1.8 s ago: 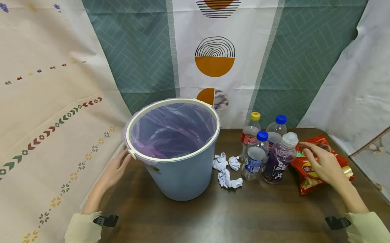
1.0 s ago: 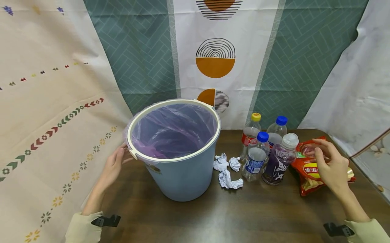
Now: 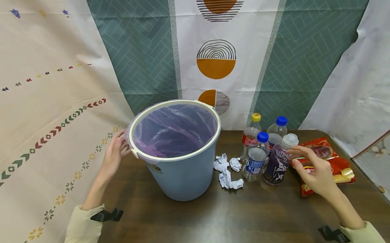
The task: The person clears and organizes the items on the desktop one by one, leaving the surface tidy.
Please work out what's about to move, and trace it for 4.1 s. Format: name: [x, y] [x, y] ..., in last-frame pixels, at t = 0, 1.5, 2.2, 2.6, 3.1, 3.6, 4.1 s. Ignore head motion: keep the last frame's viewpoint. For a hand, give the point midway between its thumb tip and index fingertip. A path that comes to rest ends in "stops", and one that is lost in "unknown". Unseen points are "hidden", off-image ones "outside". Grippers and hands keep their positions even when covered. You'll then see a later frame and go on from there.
crumpled white paper ball: [236, 184] [236, 184] [236, 184] [233, 185] [231, 183] [231, 179] [230, 172]
left hand: [122, 134] [126, 125] [128, 126] stops
right hand: [291, 154] [237, 180] [225, 184] [224, 185] [223, 180] [222, 178] [225, 171]

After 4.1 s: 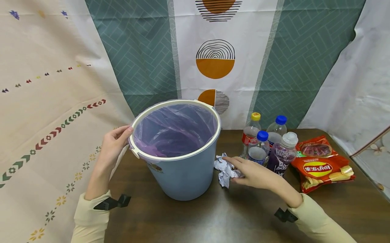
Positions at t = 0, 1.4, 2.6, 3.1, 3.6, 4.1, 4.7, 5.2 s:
crumpled white paper ball: [230, 171] [232, 131] hidden hidden hidden hidden hidden hidden
right hand: [226, 170] [227, 129] [199, 125] [214, 126] [225, 131] [222, 148] [218, 165] [217, 173]

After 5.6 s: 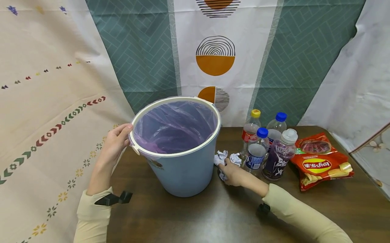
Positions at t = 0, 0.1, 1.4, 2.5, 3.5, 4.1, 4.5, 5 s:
crumpled white paper ball: [222, 175] [222, 175] [227, 156] [233, 132] [210, 116] [186, 145] hidden hidden
right hand: [221, 176] [220, 177] [221, 155] [229, 128] [206, 115] [203, 113] [216, 112] [221, 127]

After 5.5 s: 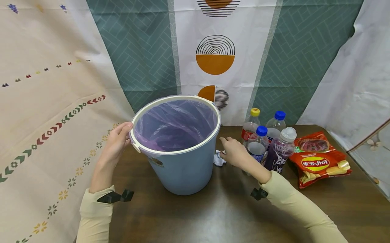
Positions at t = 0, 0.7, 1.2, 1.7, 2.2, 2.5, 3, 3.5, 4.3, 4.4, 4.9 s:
crumpled white paper ball: [218, 159] [217, 158] [218, 155] [218, 150] [221, 147] [225, 143] [232, 133] [230, 120] [198, 113] [199, 126] hidden
right hand: [218, 146] [217, 158] [220, 156] [220, 151] [223, 148] [227, 145] [232, 134] [228, 120] [197, 112] [197, 112] [222, 103]

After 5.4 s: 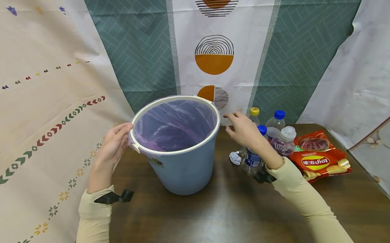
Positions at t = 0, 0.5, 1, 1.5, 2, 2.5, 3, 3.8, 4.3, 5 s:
crumpled white paper ball: [235, 158] [235, 158] [235, 158] [235, 158] [231, 158] [228, 159] [225, 159] [224, 161] [224, 157] [223, 147]
right hand: [223, 121] [222, 130] [220, 140] [223, 153] [227, 155] [225, 157] [223, 160] [224, 162] [223, 157] [220, 147]

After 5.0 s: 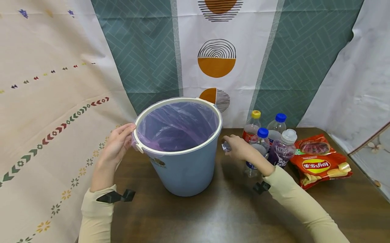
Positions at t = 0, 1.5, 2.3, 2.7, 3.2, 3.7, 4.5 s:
crumpled white paper ball: [226, 146] [235, 116] [221, 106] [208, 111] hidden hidden hidden
right hand: [222, 149] [228, 115] [214, 106] [201, 111] [197, 116] [213, 113] [249, 128]

